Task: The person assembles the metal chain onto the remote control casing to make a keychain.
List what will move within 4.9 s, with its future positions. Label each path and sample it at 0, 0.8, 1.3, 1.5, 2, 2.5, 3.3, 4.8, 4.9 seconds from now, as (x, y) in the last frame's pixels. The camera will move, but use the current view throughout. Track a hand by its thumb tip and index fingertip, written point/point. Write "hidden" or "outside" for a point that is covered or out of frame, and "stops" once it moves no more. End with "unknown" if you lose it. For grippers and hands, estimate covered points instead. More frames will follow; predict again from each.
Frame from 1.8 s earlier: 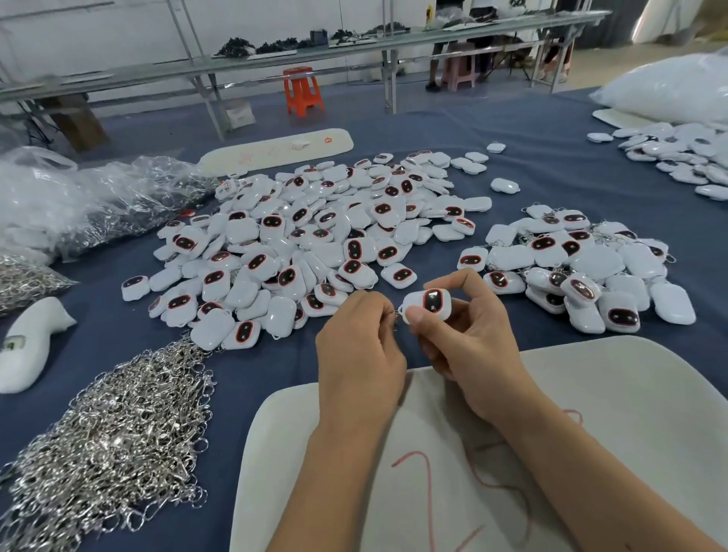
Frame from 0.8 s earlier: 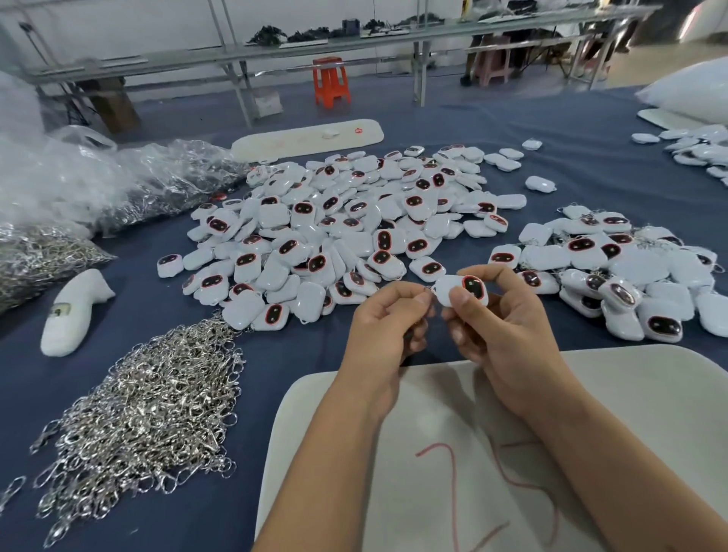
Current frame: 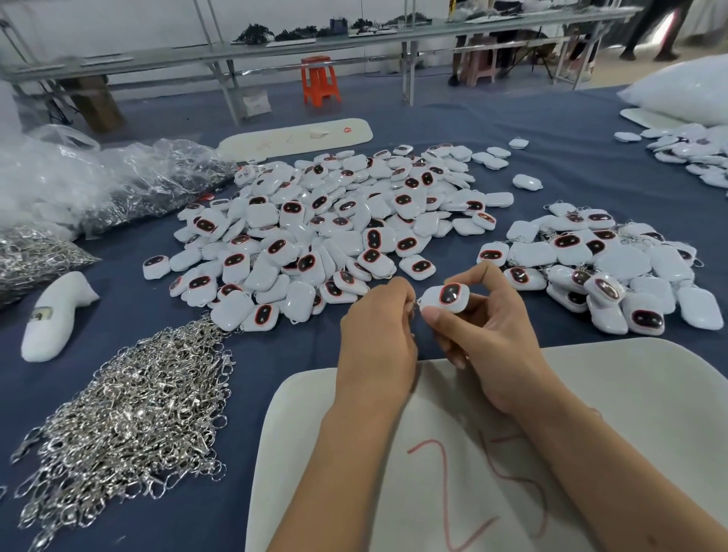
white remote casing with red-black buttons: (445, 299) (443, 291) (449, 295) (441, 301) (451, 293) (470, 283) (548, 305) stops
white remote casing with red-black buttons: (417, 267) (417, 267) (417, 267) (417, 267) (417, 267) (417, 267) (431, 265) (366, 309) (412, 304)
metal keychain clasp: (414, 305) (406, 291) (412, 302) (410, 304) (407, 307) (437, 300) hidden hidden hidden
metal keychain clasp: hidden hidden hidden hidden hidden hidden hidden (331, 306) (375, 299)
left hand: (401, 312)/(411, 312) (409, 297)/(412, 290) (407, 305)/(417, 307) (398, 318)/(413, 319) (419, 310)/(405, 313) (432, 309)/(426, 314) (400, 302)/(409, 304) (327, 312)/(326, 311) (370, 305)/(371, 302)
right hand: (425, 311)/(451, 298) (430, 303)/(437, 283) (440, 301)/(449, 290) (426, 307)/(443, 299) (443, 300)/(445, 285) (466, 279)/(464, 269) (417, 294)/(406, 261) (342, 306)/(343, 315) (388, 301)/(390, 309)

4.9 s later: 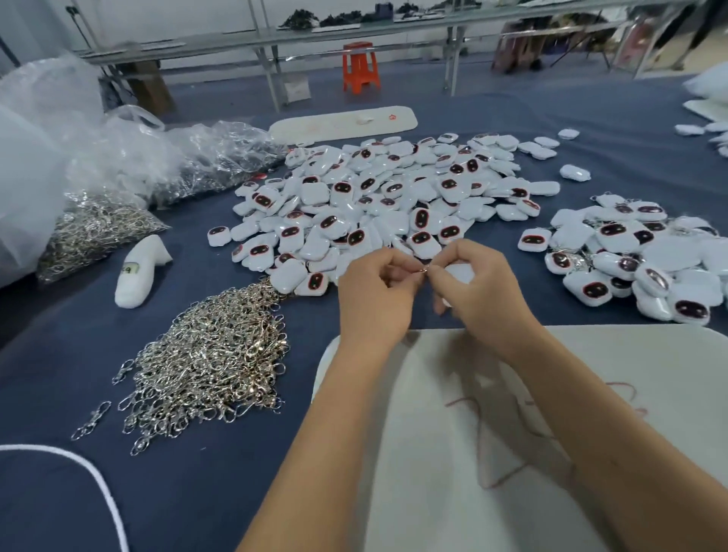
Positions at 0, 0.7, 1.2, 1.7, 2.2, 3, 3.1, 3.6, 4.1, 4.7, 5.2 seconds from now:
white remote casing with red-black buttons: (458, 277) (509, 292) (505, 295) (508, 294) (507, 294) (515, 290) (508, 293) (502, 296) (510, 291) (518, 288) (516, 286)
metal keychain clasp: (423, 271) (462, 298) (455, 291) (458, 283) (469, 283) (471, 283) (468, 287) (465, 283) (467, 281) (474, 290) (473, 289)
left hand: (418, 277)/(420, 273) (452, 300)/(450, 290) (438, 290)/(451, 285) (441, 285)/(452, 280) (451, 290)/(462, 285) (459, 283)/(460, 278) (463, 285)/(465, 281) (460, 277)/(464, 284) (462, 280)/(464, 287) (470, 284)/(472, 286) (463, 282)/(470, 287)
right hand: (435, 274)/(437, 281) (470, 293)/(469, 283) (463, 294)/(463, 296) (471, 283)/(468, 269) (468, 285)/(465, 288) (478, 281)/(474, 283) (475, 285)/(467, 282) (466, 289)/(456, 293) (474, 282)/(466, 285) (478, 279)/(472, 283) (479, 281)/(471, 281)

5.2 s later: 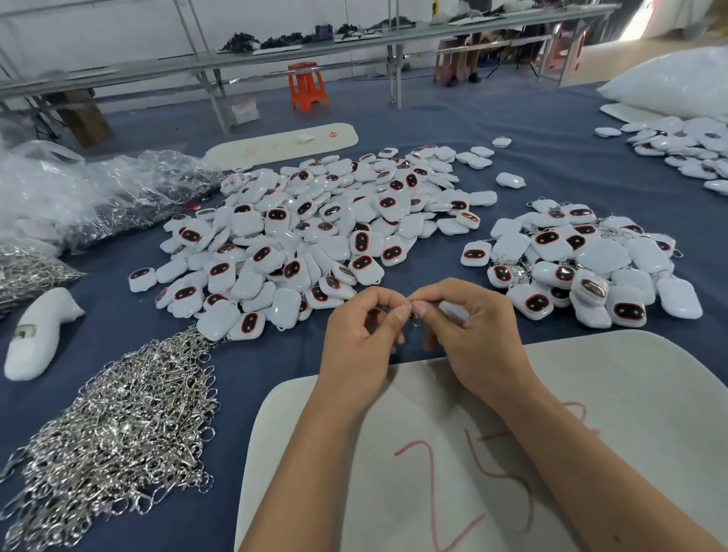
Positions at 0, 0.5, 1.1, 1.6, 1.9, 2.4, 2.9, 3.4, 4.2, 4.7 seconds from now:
metal keychain clasp: (413, 315) (414, 320) (413, 311) (415, 318) (414, 319) (409, 320) (421, 328) (432, 337) (432, 339) (424, 315)
left hand: (402, 309)/(409, 314) (395, 312)/(405, 321) (399, 303)/(407, 312) (399, 305)/(405, 314) (398, 303)/(409, 308) (394, 304)/(403, 312) (412, 325)/(420, 329) (418, 330)/(422, 333) (415, 327)/(420, 336) (420, 320)/(426, 309)
right hand: (419, 305)/(410, 308) (419, 310)/(409, 313) (421, 301)/(414, 296) (422, 307)/(408, 306) (417, 301)/(409, 302) (436, 302)/(434, 276) (455, 280)/(454, 255) (445, 287)/(438, 278) (437, 291)/(430, 291) (448, 278)/(443, 280)

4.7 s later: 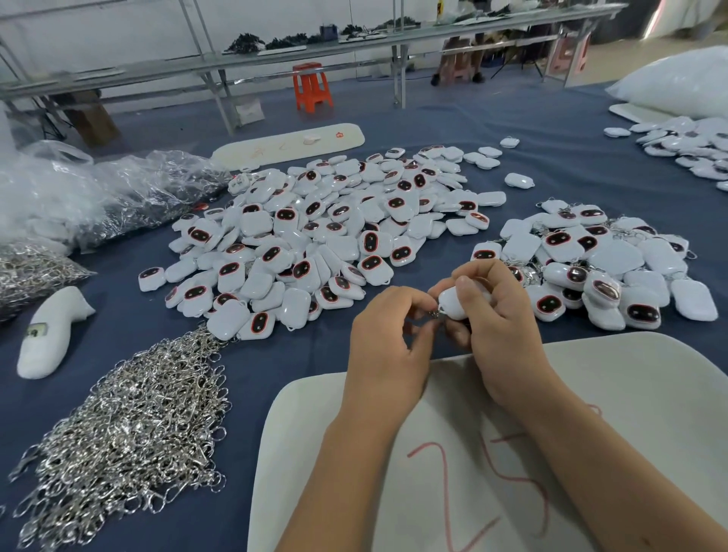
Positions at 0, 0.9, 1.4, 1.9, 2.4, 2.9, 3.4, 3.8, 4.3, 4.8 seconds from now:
white remote casing with red-black buttons: (460, 302) (445, 295) (453, 311) (455, 310) (454, 312) (460, 307) (451, 311) (460, 304) stops
metal keychain clasp: (436, 315) (418, 333) (423, 321) (418, 322) (419, 323) (425, 319) (415, 317) (421, 315) (425, 315) (430, 314)
left hand: (431, 321)/(438, 310) (420, 325)/(422, 327) (412, 309)/(415, 311) (407, 311)/(416, 316) (409, 316)/(417, 322) (407, 307)/(420, 319) (407, 303)/(422, 304) (412, 301)/(420, 307) (415, 303)/(423, 310) (416, 305)/(422, 311)
right hand: (460, 278)/(455, 280) (433, 296)/(436, 290) (422, 304)/(416, 309) (425, 311)/(420, 314) (426, 314)/(420, 317) (439, 303)/(430, 309) (420, 304)/(410, 309) (429, 298)/(427, 306) stops

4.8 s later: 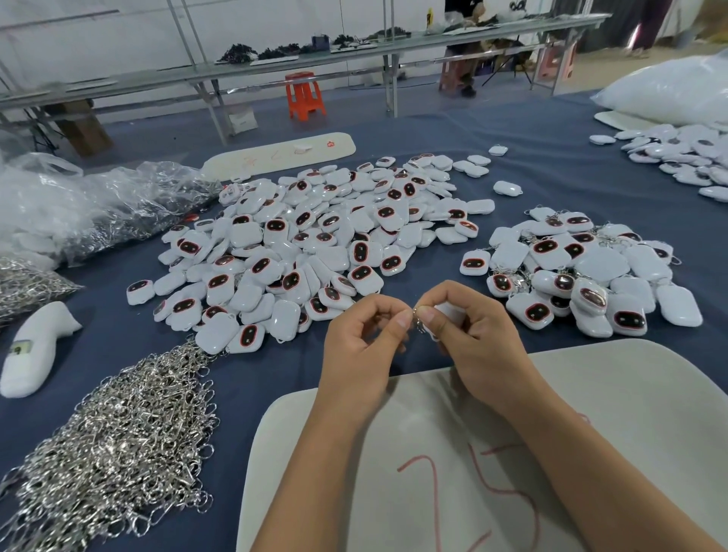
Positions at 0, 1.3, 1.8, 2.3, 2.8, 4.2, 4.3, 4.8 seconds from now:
white remote casing with red-black buttons: (449, 315) (453, 312) (451, 298) (451, 300) (450, 306) (430, 320) (428, 321) (438, 305)
metal keychain clasp: (419, 324) (423, 318) (428, 326) (432, 333) (430, 337) (415, 357) (414, 354) (417, 331)
left hand: (405, 316)/(410, 322) (410, 303)/(420, 313) (414, 323)/(421, 333) (418, 326)/(423, 338) (411, 329)/(419, 341) (392, 345)/(400, 352) (393, 342)/(401, 355) (411, 315)/(417, 314)
right hand: (419, 308)/(419, 321) (426, 297)/(422, 306) (442, 291)/(442, 278) (435, 294)/(445, 281) (435, 297)/(448, 287) (412, 313)/(438, 314) (413, 311)/(434, 311) (439, 294)/(444, 293)

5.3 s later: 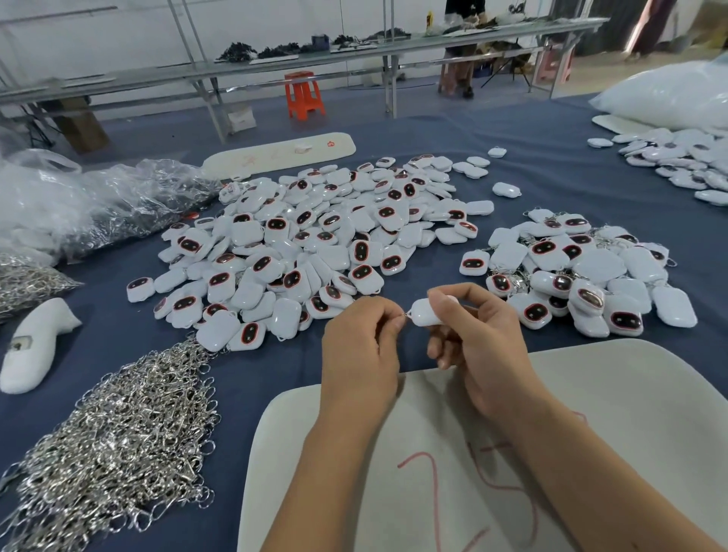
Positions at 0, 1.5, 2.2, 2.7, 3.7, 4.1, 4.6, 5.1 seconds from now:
white remote casing with red-black buttons: (431, 311) (436, 304) (434, 311) (440, 299) (434, 302) (430, 311) (439, 310) (514, 256)
metal keychain clasp: hidden (414, 327) (407, 315) (401, 305) (395, 306) (393, 311) (404, 316) (487, 265)
left hand: (393, 318)/(402, 325) (407, 315)/(412, 315) (394, 316)/(404, 319) (412, 305)/(421, 306) (404, 310)/(411, 304) (398, 317)/(396, 306) (407, 322)/(407, 309) (490, 268)/(478, 244)
right hand: (430, 296)/(430, 302) (440, 291)/(431, 293) (431, 298)/(432, 302) (443, 288)/(432, 287) (444, 287)/(433, 289) (435, 291)/(437, 297) (444, 282)/(448, 295) (538, 265)/(583, 246)

